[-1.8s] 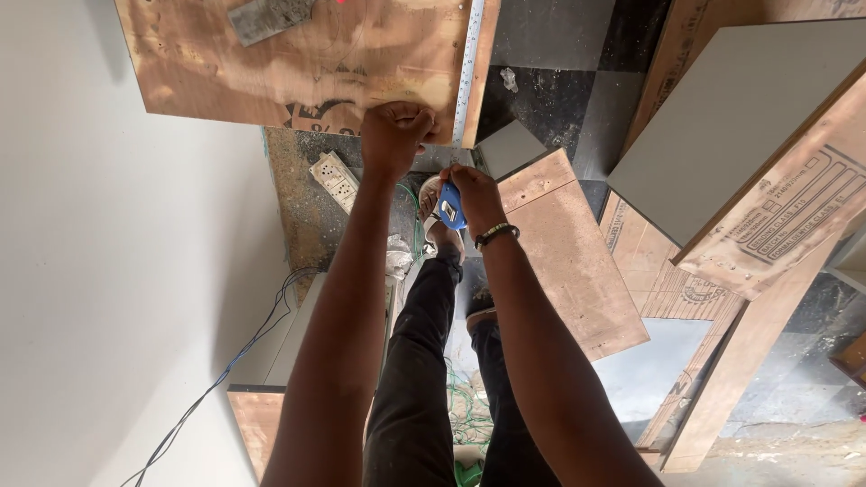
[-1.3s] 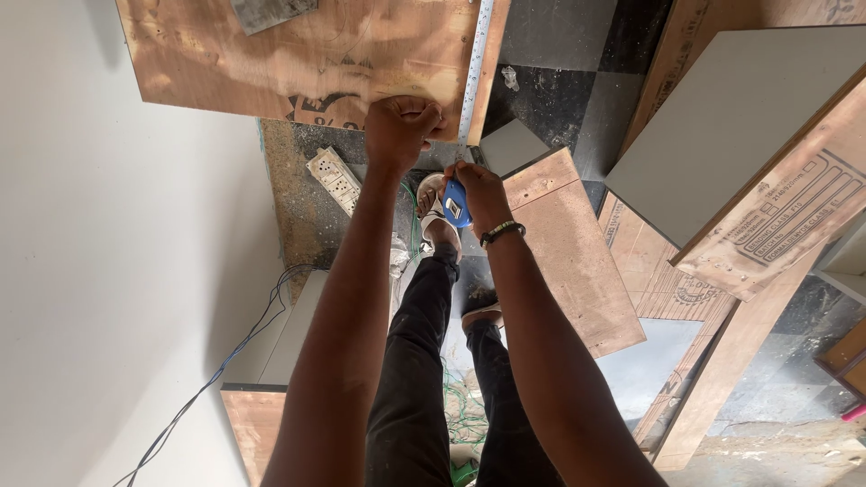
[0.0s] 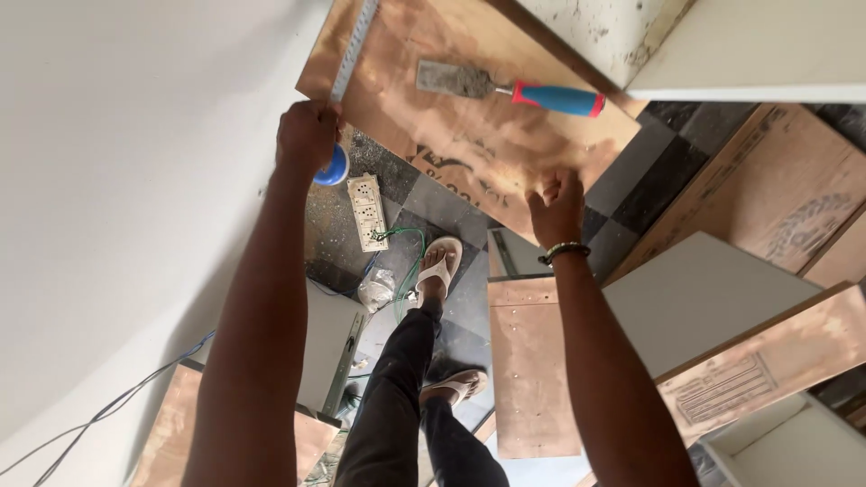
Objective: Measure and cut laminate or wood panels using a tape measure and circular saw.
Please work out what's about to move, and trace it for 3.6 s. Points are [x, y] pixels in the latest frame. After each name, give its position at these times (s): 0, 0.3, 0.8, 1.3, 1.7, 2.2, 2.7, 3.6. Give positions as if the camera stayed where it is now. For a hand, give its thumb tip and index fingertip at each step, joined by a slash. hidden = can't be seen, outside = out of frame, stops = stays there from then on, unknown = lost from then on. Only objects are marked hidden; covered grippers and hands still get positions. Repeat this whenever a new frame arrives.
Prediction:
blue tape measure: [332, 165] [328, 173] [322, 165] [322, 165] [476, 313] [442, 470] outside [406, 470]
left hand: [332, 103]/[339, 124] [326, 118]/[330, 130] [314, 115]/[323, 123] [314, 110]/[323, 122] [459, 278]/[471, 274] [444, 435]/[454, 441] outside [438, 451]/[436, 449]
right hand: [527, 192]/[546, 178] [529, 195]/[548, 177] [528, 195]/[547, 178] [530, 192]/[550, 178] [550, 189]/[566, 173] [537, 357]/[530, 357] outside [478, 477]/[481, 466]

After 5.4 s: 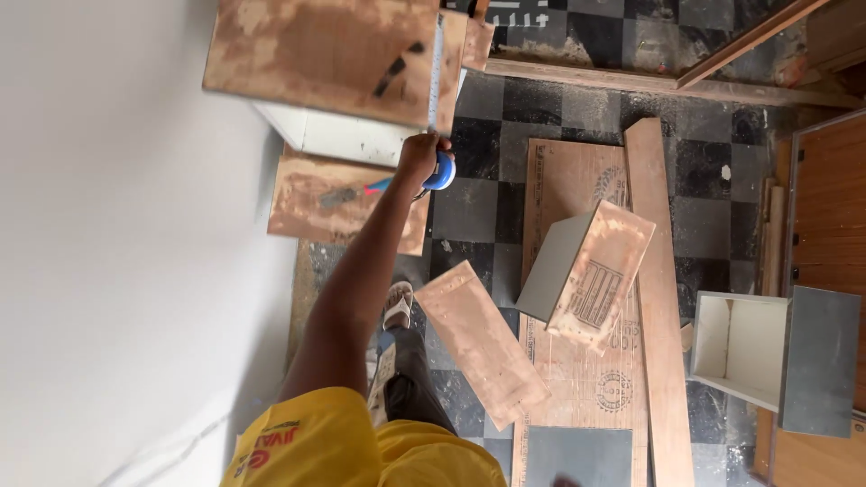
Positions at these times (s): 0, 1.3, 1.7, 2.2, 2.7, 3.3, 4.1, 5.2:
blue tape measure: [440, 170] [441, 166] [446, 161] [467, 368] outside outside outside outside
left hand: [433, 134]/[445, 151] [433, 129]/[447, 141] [447, 122]/[459, 136] [498, 360]/[491, 369] outside outside outside outside
right hand: [560, 456]/[560, 445] [544, 401]/[545, 399] [527, 439]/[527, 434] outside outside outside outside outside

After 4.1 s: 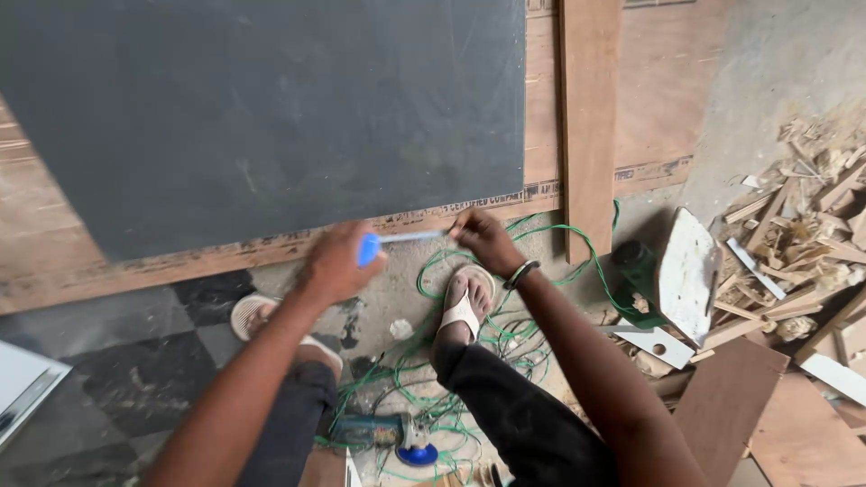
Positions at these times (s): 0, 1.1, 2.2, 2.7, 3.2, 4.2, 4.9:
blue tape measure: [365, 249] [314, 220] [309, 220] [309, 225] [307, 225] [304, 217] outside
pink pencil: hidden hidden hidden [417, 214] [422, 216] [450, 218] [490, 164]
left hand: [379, 260]/[367, 239] [324, 219]/[319, 218] [310, 219]/[308, 218] [312, 224]/[309, 222] [312, 221]/[309, 220] [311, 193]/[305, 189] outside
right hand: [457, 233]/[466, 231] [523, 172]/[530, 175] [639, 281]/[648, 279] [405, 210]/[409, 209] [407, 209]/[411, 210] [432, 214]/[438, 216] [478, 156]/[482, 136]

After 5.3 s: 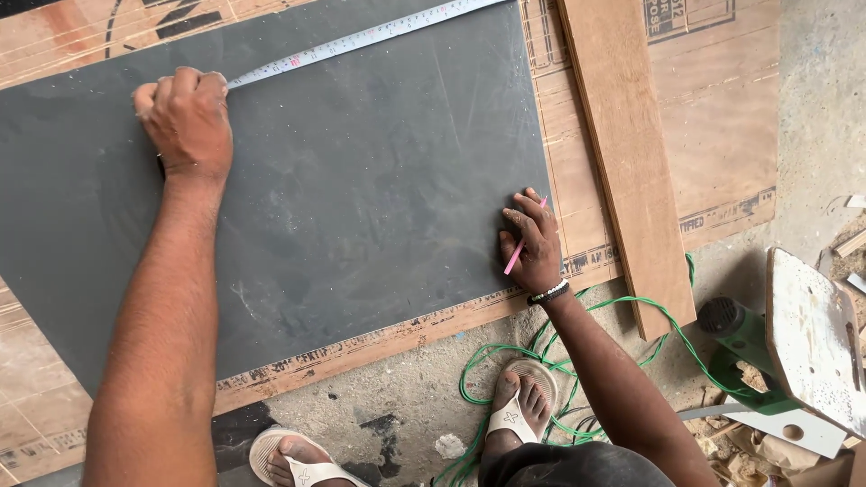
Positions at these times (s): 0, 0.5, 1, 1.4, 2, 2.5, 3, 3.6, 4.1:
blue tape measure: [216, 91] [154, 111] [137, 103] [138, 96] [143, 92] [201, 82] [253, 305] hidden hidden
pink pencil: [522, 242] [482, 120] [373, 39] [369, 40] [375, 47] hidden hidden hidden hidden
short narrow plywood plank: [620, 129] [620, 129] [620, 129] [620, 129] [620, 129] [620, 129] [620, 129] [620, 129] [611, 109]
green power cord: [568, 376] [568, 376] [568, 376] [568, 376] [568, 376] [568, 376] [568, 376] [584, 480] [607, 486]
left hand: [212, 90]/[218, 96] [216, 85]/[215, 76] [212, 88]/[210, 77] [213, 84]/[212, 75] [217, 82]/[218, 75] [220, 77]/[218, 76] [292, 279]/[222, 230] [292, 304]/[270, 283] [266, 346]/[250, 324]
right hand: [506, 234]/[507, 214] [461, 99]/[450, 120] [351, 40]/[349, 34] [349, 43]/[349, 39] [362, 54]/[359, 51] [572, 234]/[605, 187] [697, 457]/[713, 412] [642, 463]/[654, 450] [632, 312]/[704, 276]

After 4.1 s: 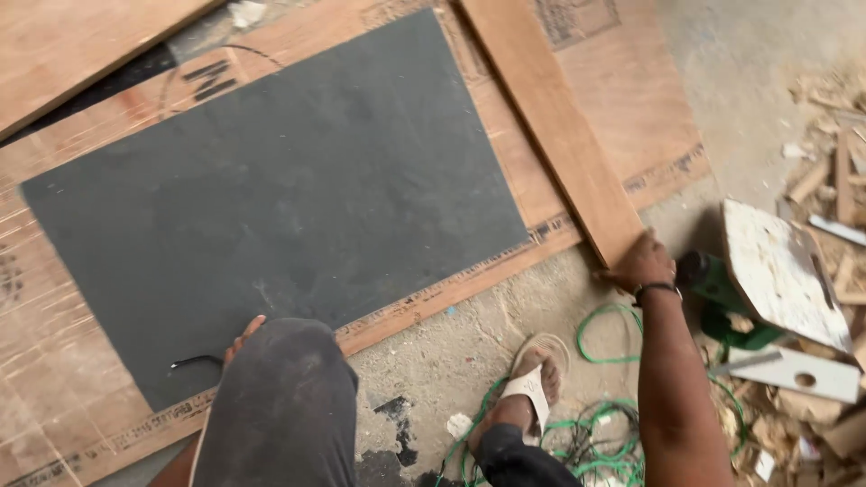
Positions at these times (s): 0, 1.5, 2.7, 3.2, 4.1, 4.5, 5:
short narrow plywood plank: [548, 108] [336, 205] [330, 211] [331, 215] [329, 218] [322, 208] [319, 206]
left hand: [288, 342]/[273, 324] [318, 181]/[286, 154] [353, 172]/[282, 141] [351, 177]/[281, 144] stops
right hand: [600, 270]/[653, 226] [426, 330]/[428, 330] [425, 325]/[424, 329] [423, 326]/[423, 331] stops

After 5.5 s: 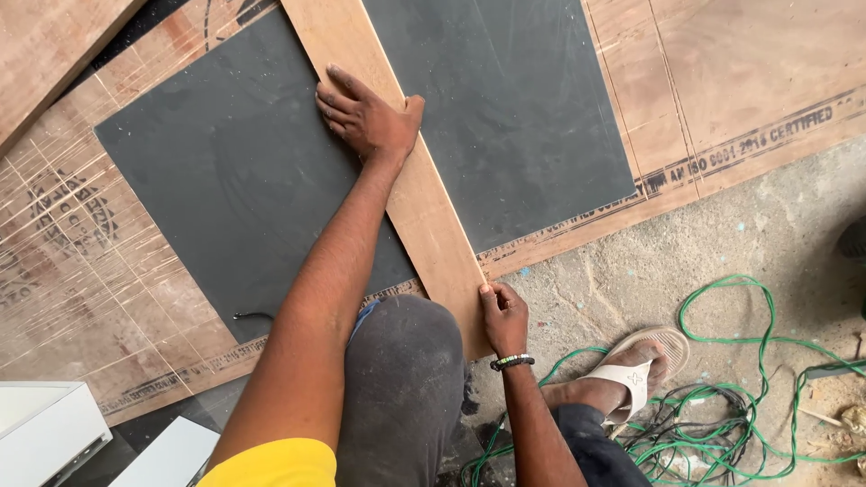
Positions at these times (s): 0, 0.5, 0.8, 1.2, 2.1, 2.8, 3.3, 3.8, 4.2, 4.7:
short narrow plywood plank: [380, 142] [399, 148] [397, 148] [382, 142] [376, 129] [392, 127] [372, 97] [366, 95] [375, 114] [384, 113]
green circular saw: [852, 241] [852, 241] [852, 241] [852, 241] [852, 241] [852, 241] outside outside [685, 159] [601, 231]
left hand: [409, 103]/[329, 71] [411, 101]/[334, 69] [409, 101]/[332, 70] [391, 80]/[329, 58] [394, 88]/[332, 64] [392, 94]/[337, 62] [389, 92]/[333, 64] [395, 95]/[334, 64] stops
right hand: [484, 287]/[483, 292] [487, 286]/[485, 290] [487, 284]/[484, 289] [486, 284]/[484, 286] [485, 283]/[485, 287] outside outside outside [696, 320]/[689, 276] [618, 344]/[581, 330]

